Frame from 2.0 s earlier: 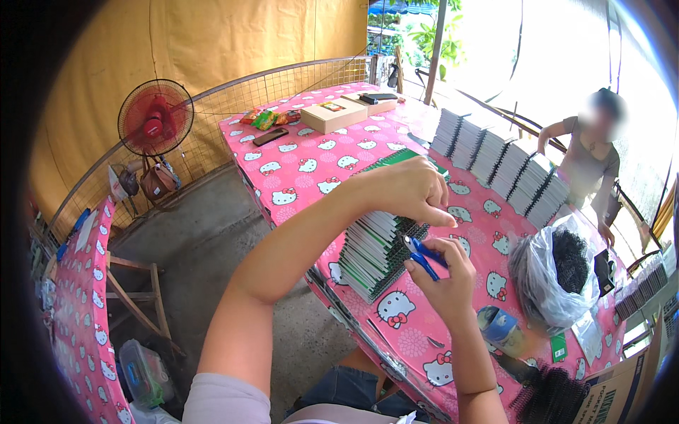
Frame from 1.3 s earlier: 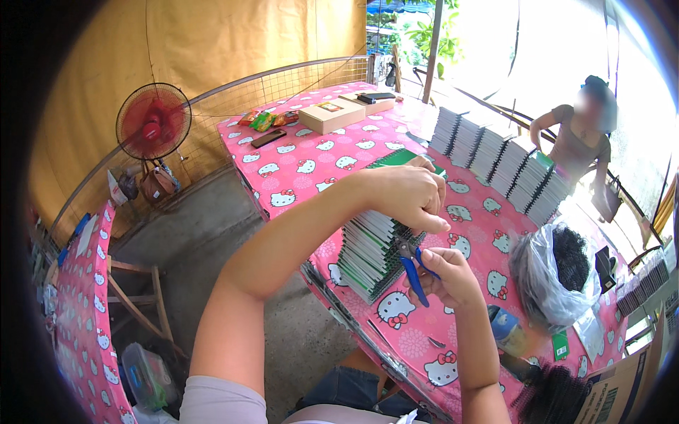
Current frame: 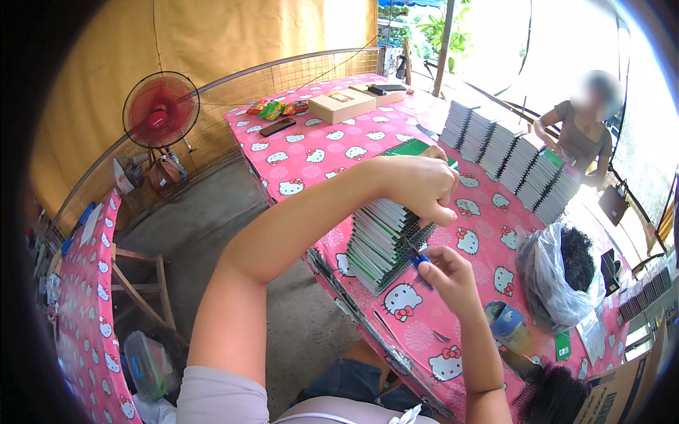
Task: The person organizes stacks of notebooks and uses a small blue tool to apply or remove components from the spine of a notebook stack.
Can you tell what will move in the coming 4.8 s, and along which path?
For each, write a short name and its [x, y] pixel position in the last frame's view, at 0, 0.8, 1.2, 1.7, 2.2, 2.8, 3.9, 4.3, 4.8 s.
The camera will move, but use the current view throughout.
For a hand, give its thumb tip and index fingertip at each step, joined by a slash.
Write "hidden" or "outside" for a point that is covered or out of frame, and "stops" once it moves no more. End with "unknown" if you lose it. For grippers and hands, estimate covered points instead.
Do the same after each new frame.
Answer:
blue-handled cutting pliers: [418, 259] [424, 268] [418, 277] [421, 279] [421, 279] [420, 280] [417, 281] [408, 297] [464, 373]
left hand: [447, 219]/[417, 215] [447, 220]/[419, 217] [448, 220]/[420, 218] [449, 218]/[423, 216] [451, 215]/[424, 216] [446, 217]/[450, 209] [385, 253]/[385, 249] [385, 244]/[386, 242] [468, 276]/[470, 257]
right hand: [419, 263]/[422, 259] [417, 271]/[436, 254] [426, 265]/[421, 275] [431, 264]/[421, 277] [426, 270]/[419, 273] [413, 291]/[432, 269] [410, 290]/[426, 269] [406, 267]/[396, 283] [451, 380]/[474, 373]

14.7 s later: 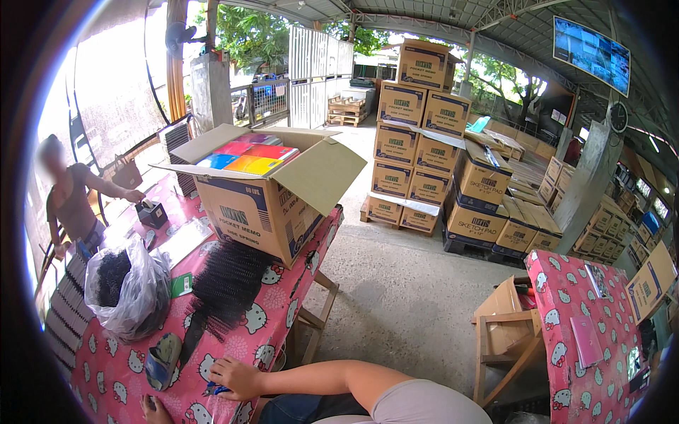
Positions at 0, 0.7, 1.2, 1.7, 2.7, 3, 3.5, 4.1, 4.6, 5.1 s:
blue-handled cutting pliers: [217, 389] [218, 389] [385, 220] [540, 204] [532, 207] [511, 183] [180, 407] outside outside outside
right hand: [223, 397]/[211, 376] [223, 397]/[211, 376] [410, 216]/[378, 204] [554, 200]/[539, 186] [544, 198]/[528, 189] [535, 176]/[508, 161] [186, 412]/[179, 405] outside outside outside

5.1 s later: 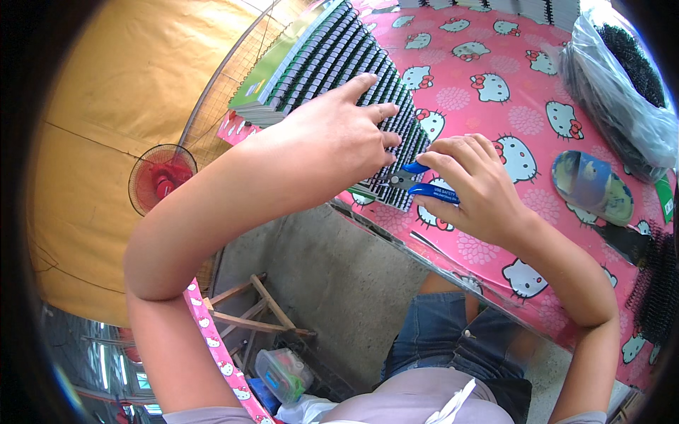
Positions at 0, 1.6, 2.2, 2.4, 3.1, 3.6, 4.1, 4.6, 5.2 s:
blue-handled cutting pliers: [418, 181] [417, 190] [417, 198] [423, 195] [424, 196] [426, 202] [427, 203] [434, 213] [438, 212]
left hand: [355, 159]/[387, 154] [355, 170]/[376, 163] [361, 176]/[382, 165] [362, 182]/[381, 169] [359, 189]/[387, 169] [364, 191]/[391, 172] [367, 204]/[397, 176] [369, 204]/[401, 176] [367, 212]/[407, 179]
right hand: [424, 198]/[428, 159] [414, 201]/[430, 182] [414, 199]/[435, 198] [422, 212]/[432, 188] [429, 208]/[437, 177] [430, 216]/[438, 187] [423, 214]/[438, 200] [423, 210]/[438, 199] [429, 210]/[451, 207]

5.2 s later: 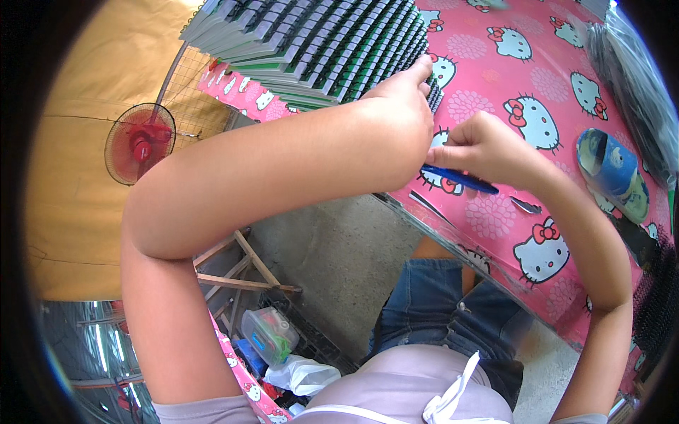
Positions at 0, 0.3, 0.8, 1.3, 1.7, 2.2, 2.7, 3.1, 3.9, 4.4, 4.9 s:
blue-handled cutting pliers: [446, 172] [440, 160] [445, 162] [444, 163] [447, 173] [441, 164] [445, 162] [442, 173] [533, 198] stops
stack of green spiral notebooks: [334, 58] [334, 58] [334, 58] [334, 58] [334, 58] [334, 58] [334, 58] [334, 58] [334, 58] [356, 44] [368, 12]
left hand: [359, 165]/[409, 129] [366, 159]/[406, 128] [367, 164]/[407, 133] [373, 167]/[399, 142] [377, 165]/[404, 143] [382, 166]/[403, 143] [353, 241]/[372, 203] [336, 250]/[333, 224] [344, 260]/[325, 238] [370, 181]/[348, 118] [405, 113]/[385, 90]
right hand: [434, 168]/[459, 167] [436, 173]/[451, 146] [446, 176]/[455, 142] [441, 174]/[452, 141] [435, 160]/[461, 173] [443, 175]/[448, 144] [452, 171]/[457, 135] [429, 162]/[455, 172] [439, 198]/[476, 126] [405, 158]/[451, 99] [413, 118]/[451, 67]

